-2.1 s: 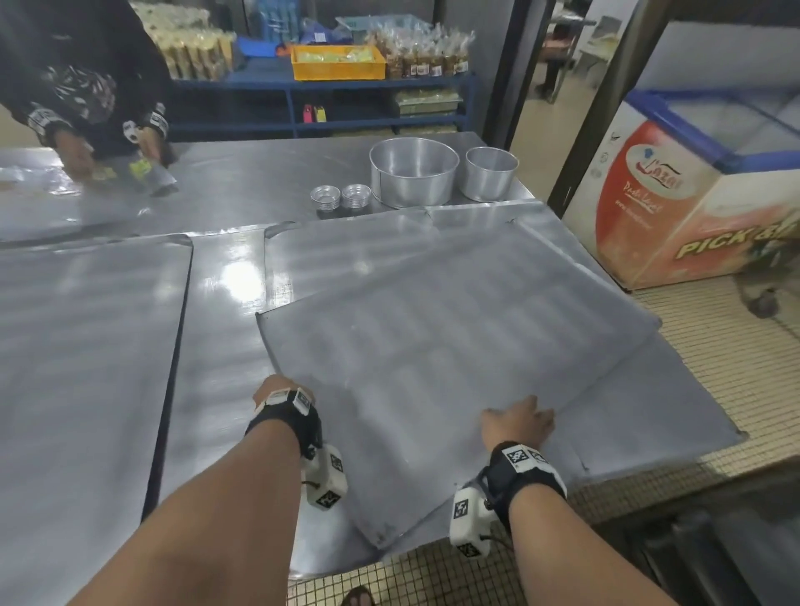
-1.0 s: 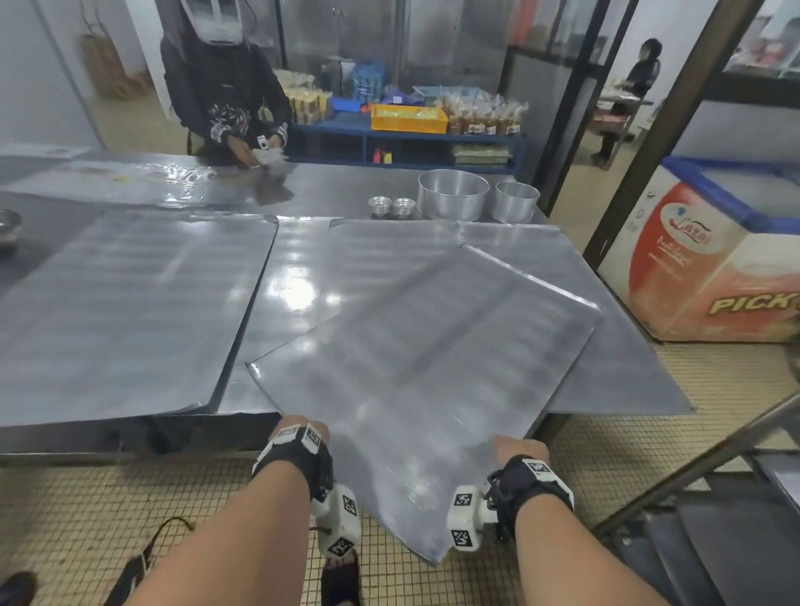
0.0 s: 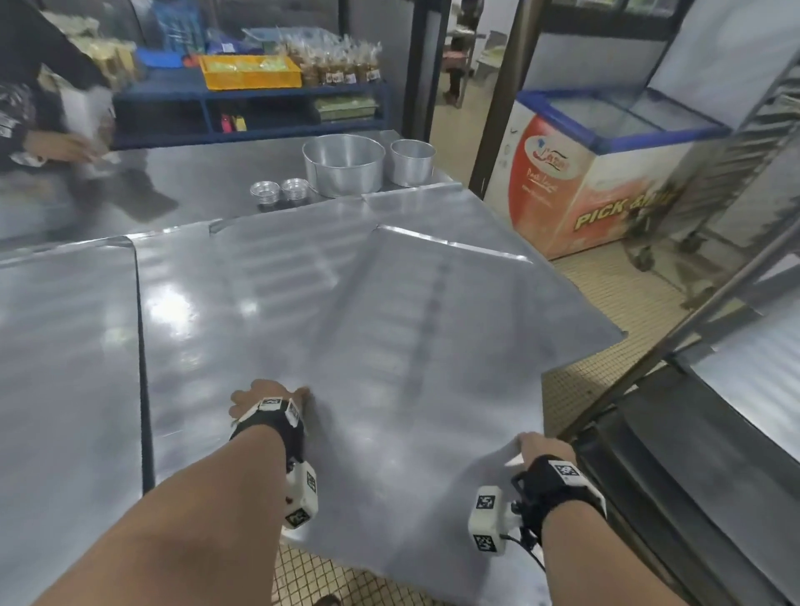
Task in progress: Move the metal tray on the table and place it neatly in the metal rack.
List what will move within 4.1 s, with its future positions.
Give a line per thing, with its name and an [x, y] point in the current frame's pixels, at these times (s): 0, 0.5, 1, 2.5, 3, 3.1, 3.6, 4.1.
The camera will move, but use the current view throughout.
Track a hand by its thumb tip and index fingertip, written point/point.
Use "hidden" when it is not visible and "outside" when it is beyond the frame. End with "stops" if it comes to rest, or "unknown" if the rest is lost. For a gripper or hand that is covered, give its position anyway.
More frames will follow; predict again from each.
large flat metal tray: [419, 387] [425, 384] [450, 419] [380, 460] [191, 536] [155, 546] [4, 604] [7, 519]
left hand: [310, 395]/[267, 404] [322, 397]/[287, 425] [343, 485]/[323, 517] [232, 528]/[194, 566] outside outside outside outside
right hand: [523, 440]/[526, 447] [524, 427]/[526, 428] [555, 422]/[556, 427] unknown

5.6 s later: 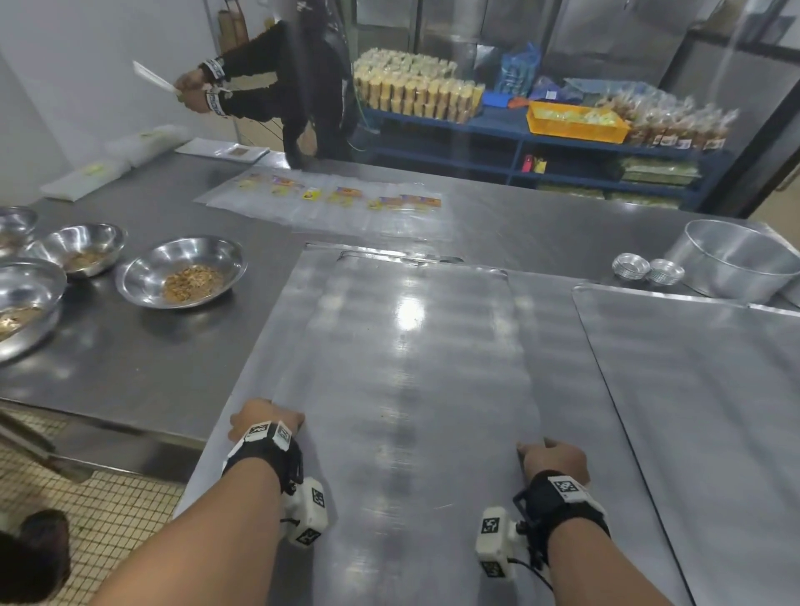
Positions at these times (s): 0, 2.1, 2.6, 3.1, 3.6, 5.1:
large flat metal tray: [410, 419] hidden outside outside outside outside

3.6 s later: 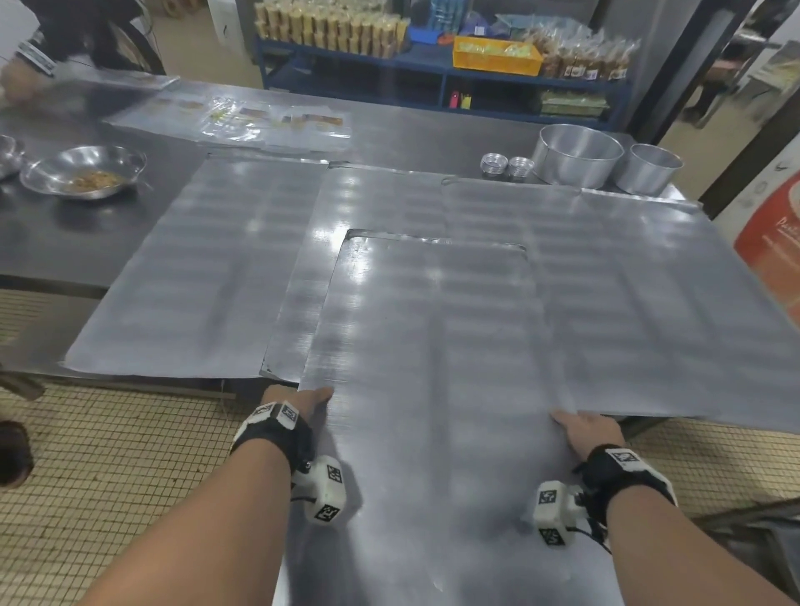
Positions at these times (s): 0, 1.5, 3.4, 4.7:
large flat metal tray: [438, 394] [672, 399] outside outside
left hand: [337, 391]/[307, 408] [565, 311]/[535, 309] outside outside
right hand: [553, 413]/[566, 427] outside outside outside

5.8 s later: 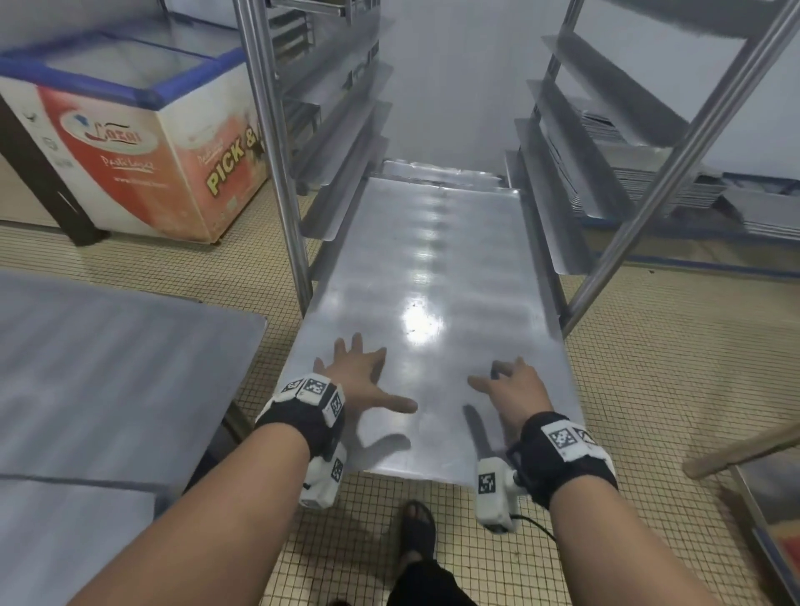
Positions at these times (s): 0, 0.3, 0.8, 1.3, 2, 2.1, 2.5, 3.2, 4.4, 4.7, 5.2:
large flat metal tray: [431, 300] [433, 308] [439, 293] [444, 273] [452, 224] [452, 218] [455, 192] [452, 180] [338, 247] hidden hidden
large flat metal tray: [62, 537] [62, 537] [62, 537] [62, 537] [62, 537] [62, 537] [62, 537] [62, 537] [62, 537] outside outside
left hand: [412, 407]/[383, 354] [401, 491]/[396, 373] [384, 484]/[408, 389] [397, 448]/[413, 361] [411, 363]/[416, 312] [413, 354]/[416, 305] [413, 317]/[417, 276] [407, 294]/[410, 262] outside outside outside
right hand: [468, 380]/[494, 364] [435, 474]/[462, 381] [442, 494]/[442, 390] [446, 456]/[446, 362] [460, 367]/[456, 308] [459, 358]/[456, 301] [455, 322]/[452, 273] [456, 299]/[452, 260] [158, 456]/[164, 438] [54, 534]/[68, 512] [36, 552]/[72, 492]

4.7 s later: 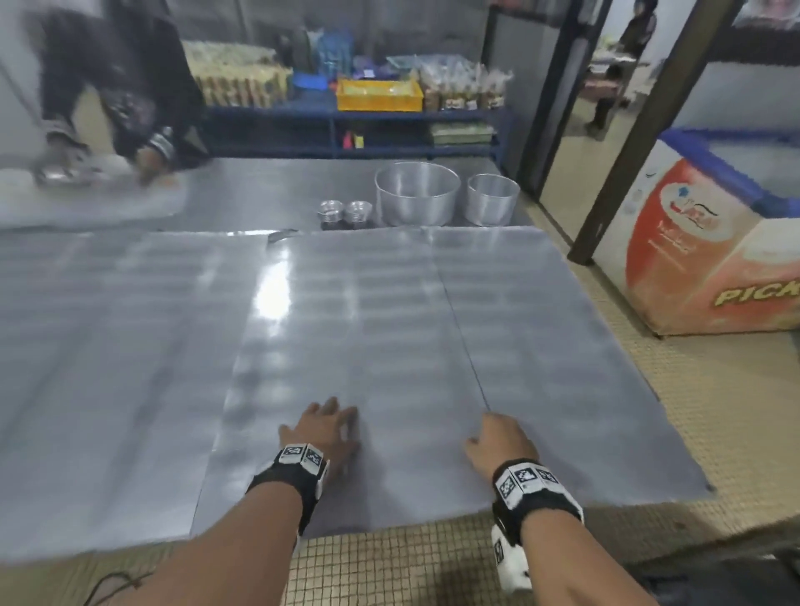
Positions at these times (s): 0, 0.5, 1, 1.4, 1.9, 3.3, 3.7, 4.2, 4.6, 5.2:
large flat metal tray: [356, 356] [363, 356] [362, 362] [335, 381] [245, 420] [154, 368] stops
left hand: [358, 441]/[357, 411] [310, 461]/[218, 458] [290, 475]/[190, 510] [259, 496]/[161, 552] [139, 571]/outside [14, 476]/outside [16, 472]/outside [16, 472]/outside [27, 473]/outside [17, 478]/outside
right hand: [472, 437]/[481, 431] [453, 427]/[484, 418] [452, 432]/[489, 427] [432, 435]/[462, 432] [352, 485]/[396, 471] [236, 432]/[279, 429] [235, 443]/[271, 441] [242, 446]/[284, 442] [246, 444]/[282, 436] [234, 447]/[286, 439]

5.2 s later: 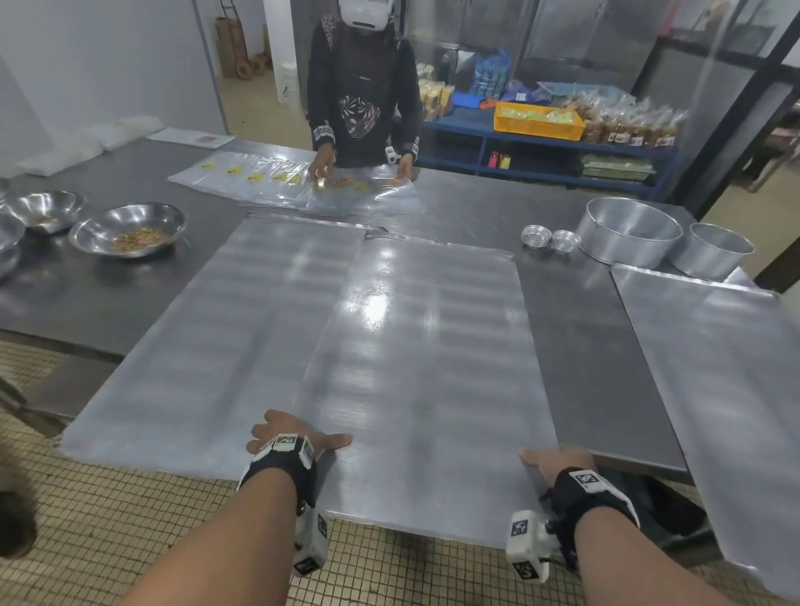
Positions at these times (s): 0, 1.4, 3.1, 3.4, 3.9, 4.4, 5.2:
large flat metal tray: [435, 362] [542, 409] [521, 461] [568, 498] outside outside hidden
left hand: [350, 436]/[275, 427] [455, 468]/[406, 469] [426, 398]/[399, 395] [471, 402]/[445, 393] [660, 509]/[623, 465] outside outside
right hand: [516, 457]/[550, 462] [630, 504]/[649, 509] [652, 498]/[675, 512] [754, 604]/outside unknown

